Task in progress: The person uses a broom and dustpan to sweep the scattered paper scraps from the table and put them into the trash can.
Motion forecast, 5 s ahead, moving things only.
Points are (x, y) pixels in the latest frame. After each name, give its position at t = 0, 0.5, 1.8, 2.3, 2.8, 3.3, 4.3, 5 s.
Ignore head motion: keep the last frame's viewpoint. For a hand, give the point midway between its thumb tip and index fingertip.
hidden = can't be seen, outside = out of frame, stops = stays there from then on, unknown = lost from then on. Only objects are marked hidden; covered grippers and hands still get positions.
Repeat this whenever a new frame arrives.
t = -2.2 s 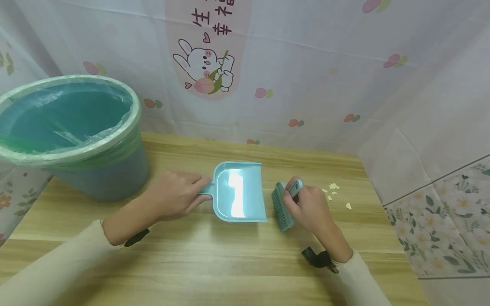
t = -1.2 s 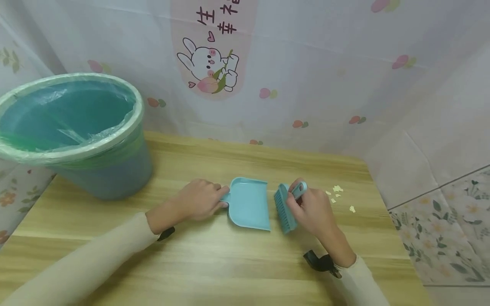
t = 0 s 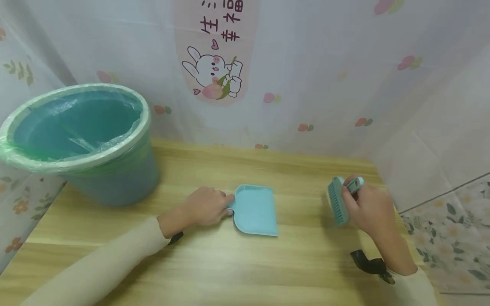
light blue hand brush: (340, 199) (373, 197) (326, 195) (325, 207) (304, 199) (322, 204) (301, 210) (275, 203)
pale yellow paper scraps: (345, 197) (345, 197) (308, 209) (308, 213) (301, 211) (297, 215) (289, 211) (264, 214)
right hand: (348, 189) (379, 194) (332, 195) (329, 204) (308, 201) (325, 202) (302, 203) (281, 194)

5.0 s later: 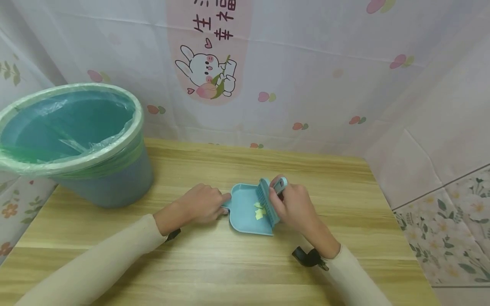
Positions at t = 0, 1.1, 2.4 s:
light blue dustpan: (250, 209) (251, 209) (246, 187)
light blue hand brush: (270, 200) (273, 201) (290, 203)
pale yellow paper scraps: (260, 211) (243, 218) (237, 198)
left hand: (227, 209) (227, 209) (215, 192)
right hand: (275, 191) (280, 191) (298, 190)

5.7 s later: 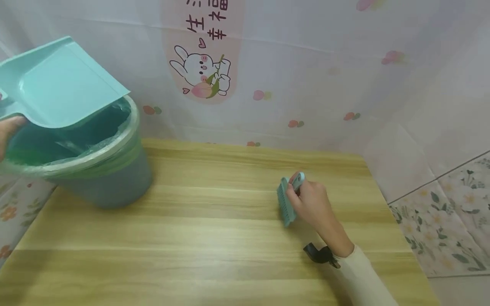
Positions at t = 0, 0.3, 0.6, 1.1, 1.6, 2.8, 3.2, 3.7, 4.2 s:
light blue dustpan: hidden hidden (183, 154) (223, 188) (234, 196) (235, 202) stops
light blue hand brush: (287, 200) (288, 200) (289, 201) (288, 200) (286, 201) (250, 194) (239, 197) (239, 203) (239, 204)
right hand: (294, 187) (294, 187) (295, 188) (294, 188) (294, 187) (259, 197) (244, 206) (240, 220) (240, 221)

